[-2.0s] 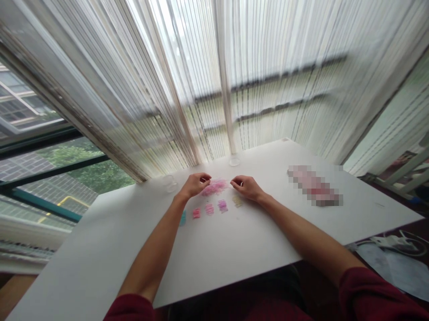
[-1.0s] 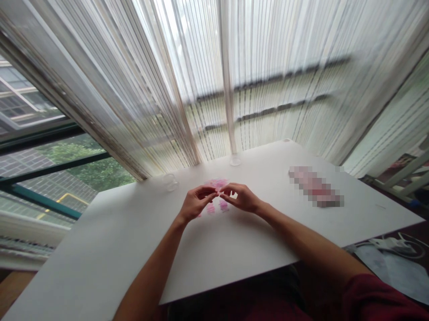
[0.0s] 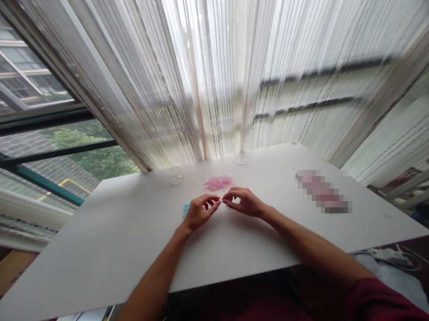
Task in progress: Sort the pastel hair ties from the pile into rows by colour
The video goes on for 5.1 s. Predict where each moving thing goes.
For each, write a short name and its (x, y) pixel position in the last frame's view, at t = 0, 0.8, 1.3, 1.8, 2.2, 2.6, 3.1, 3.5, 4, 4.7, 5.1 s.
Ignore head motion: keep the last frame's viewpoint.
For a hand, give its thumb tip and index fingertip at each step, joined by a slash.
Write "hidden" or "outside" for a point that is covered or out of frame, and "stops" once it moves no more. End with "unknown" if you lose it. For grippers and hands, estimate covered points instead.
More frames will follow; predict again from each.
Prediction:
pink hair tie: (221, 200) (221, 201) (221, 200) (220, 201) (221, 200) (221, 200) (221, 200) (211, 197) (200, 202) stops
left hand: (220, 203)/(220, 200) (218, 203)/(218, 203) (218, 205)/(218, 203) (218, 204)/(219, 204) (217, 203)/(217, 203) (218, 204)/(218, 202) (217, 203)/(218, 201) (209, 200)/(210, 199) (198, 203)/(198, 202) (199, 207)/(199, 205) (201, 208)/(199, 206)
right hand: (225, 202)/(224, 203) (226, 202)/(225, 202) (225, 203)/(224, 203) (224, 204)/(223, 203) (225, 201)/(225, 203) (224, 202)/(224, 203) (225, 201)/(224, 203) (227, 197)/(225, 198) (230, 193)/(228, 195) stops

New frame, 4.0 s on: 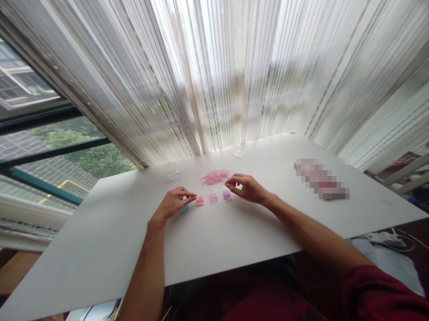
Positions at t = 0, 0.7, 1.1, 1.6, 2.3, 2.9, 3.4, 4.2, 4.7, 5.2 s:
light purple hair tie: hidden hidden hidden hidden hidden hidden hidden (209, 173) (212, 179) (219, 190)
left hand: (196, 198)/(197, 197) (198, 202)/(197, 200) (199, 203)/(198, 201) (199, 204)/(198, 201) (200, 204)/(198, 202) (202, 205)/(202, 199) (203, 206)/(203, 202) (205, 175)/(209, 176) (211, 181)/(212, 181) (217, 193)/(217, 192)
right hand: (228, 186)/(226, 188) (229, 186)/(228, 188) (229, 186)/(228, 188) (229, 185)/(228, 187) (230, 184)/(229, 187) (230, 184)/(229, 186) (236, 176)/(234, 179) (237, 173)/(235, 175) (231, 179)/(229, 178) (223, 192)/(223, 194)

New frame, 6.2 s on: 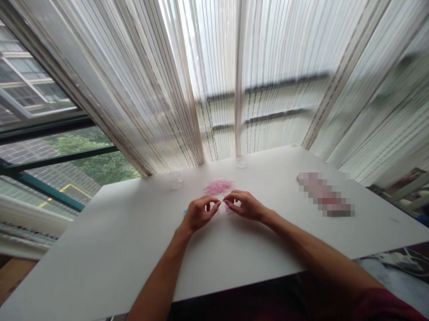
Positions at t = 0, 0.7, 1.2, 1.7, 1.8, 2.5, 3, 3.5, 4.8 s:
light purple hair tie: (222, 201) (221, 203) (222, 205) (223, 204) (222, 204) (223, 205) (218, 206) (211, 204) (213, 211)
left hand: (219, 205)/(220, 206) (219, 206)/(220, 206) (219, 208)/(219, 209) (221, 208)/(222, 207) (221, 207)/(221, 208) (220, 208)/(222, 208) (214, 209)/(216, 208) (209, 207)/(210, 206) (211, 213)/(213, 213)

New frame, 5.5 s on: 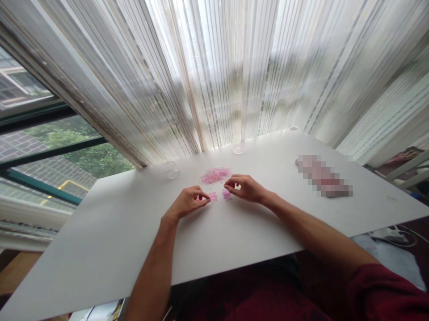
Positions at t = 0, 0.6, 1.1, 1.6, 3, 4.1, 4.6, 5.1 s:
light purple hair tie: (212, 198) (226, 196) (227, 197) hidden hidden hidden hidden hidden
pale yellow hair tie: hidden hidden hidden hidden hidden (202, 172) (216, 187) (218, 191)
left hand: (209, 201)/(211, 200) (224, 200)/(226, 199) (225, 201)/(225, 200) (196, 174)/(199, 171) (202, 174)/(201, 174) (201, 173)/(200, 171) (215, 190)/(215, 187) (216, 195)/(218, 193)
right hand: (227, 187)/(226, 190) (229, 184)/(228, 187) (232, 180)/(230, 183) (238, 170)/(237, 172) (238, 171)/(236, 174) (237, 172)/(236, 174) (223, 190)/(221, 186) (221, 193)/(220, 194)

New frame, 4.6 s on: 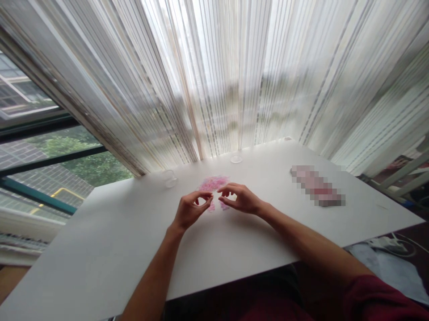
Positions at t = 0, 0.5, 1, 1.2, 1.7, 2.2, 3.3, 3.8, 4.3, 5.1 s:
pale yellow hair tie: (213, 195) (216, 199) (216, 199) (216, 199) (217, 201) (218, 200) (241, 193) (241, 200) (240, 201) hidden
left hand: (212, 199)/(212, 196) (214, 204)/(215, 201) (213, 204)/(215, 201) (213, 204)/(215, 202) (215, 205)/(216, 203) (216, 206)/(216, 202) (214, 203)/(214, 203) (213, 203)/(214, 203) (202, 194)/(204, 193) (196, 189)/(196, 191)
right hand: (221, 198)/(218, 194) (219, 202)/(217, 203) (220, 201)/(219, 202) (221, 201)/(220, 203) (221, 201)/(220, 202) (221, 201)/(220, 202) (246, 193)/(244, 195) (247, 203)/(246, 203) (244, 205)/(251, 202) (239, 186)/(242, 190)

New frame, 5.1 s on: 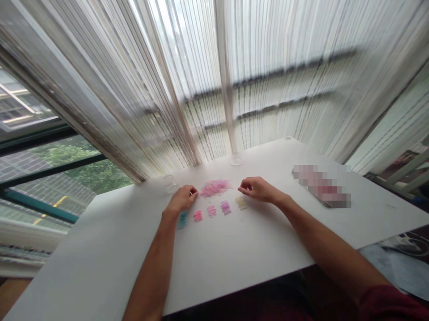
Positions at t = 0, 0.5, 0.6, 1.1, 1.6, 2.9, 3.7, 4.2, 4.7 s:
pink hair tie: hidden hidden (204, 188) (203, 188) (204, 189) (218, 206) (188, 208) (197, 214) (196, 216)
left hand: (196, 194)/(197, 196) (202, 193)/(203, 193) (203, 192)/(204, 192) (202, 189)/(201, 189) (202, 192)/(201, 191) (215, 211)/(216, 209) (188, 210)/(187, 210) (197, 215)/(196, 215) (195, 217)/(194, 217)
right hand: (240, 190)/(243, 194) (239, 190)/(237, 193) (239, 190)/(237, 193) (238, 191)/(236, 194) (234, 195)/(233, 198) (222, 209)/(222, 210) (228, 196)/(227, 198) (227, 199)/(226, 202) (227, 199)/(226, 203)

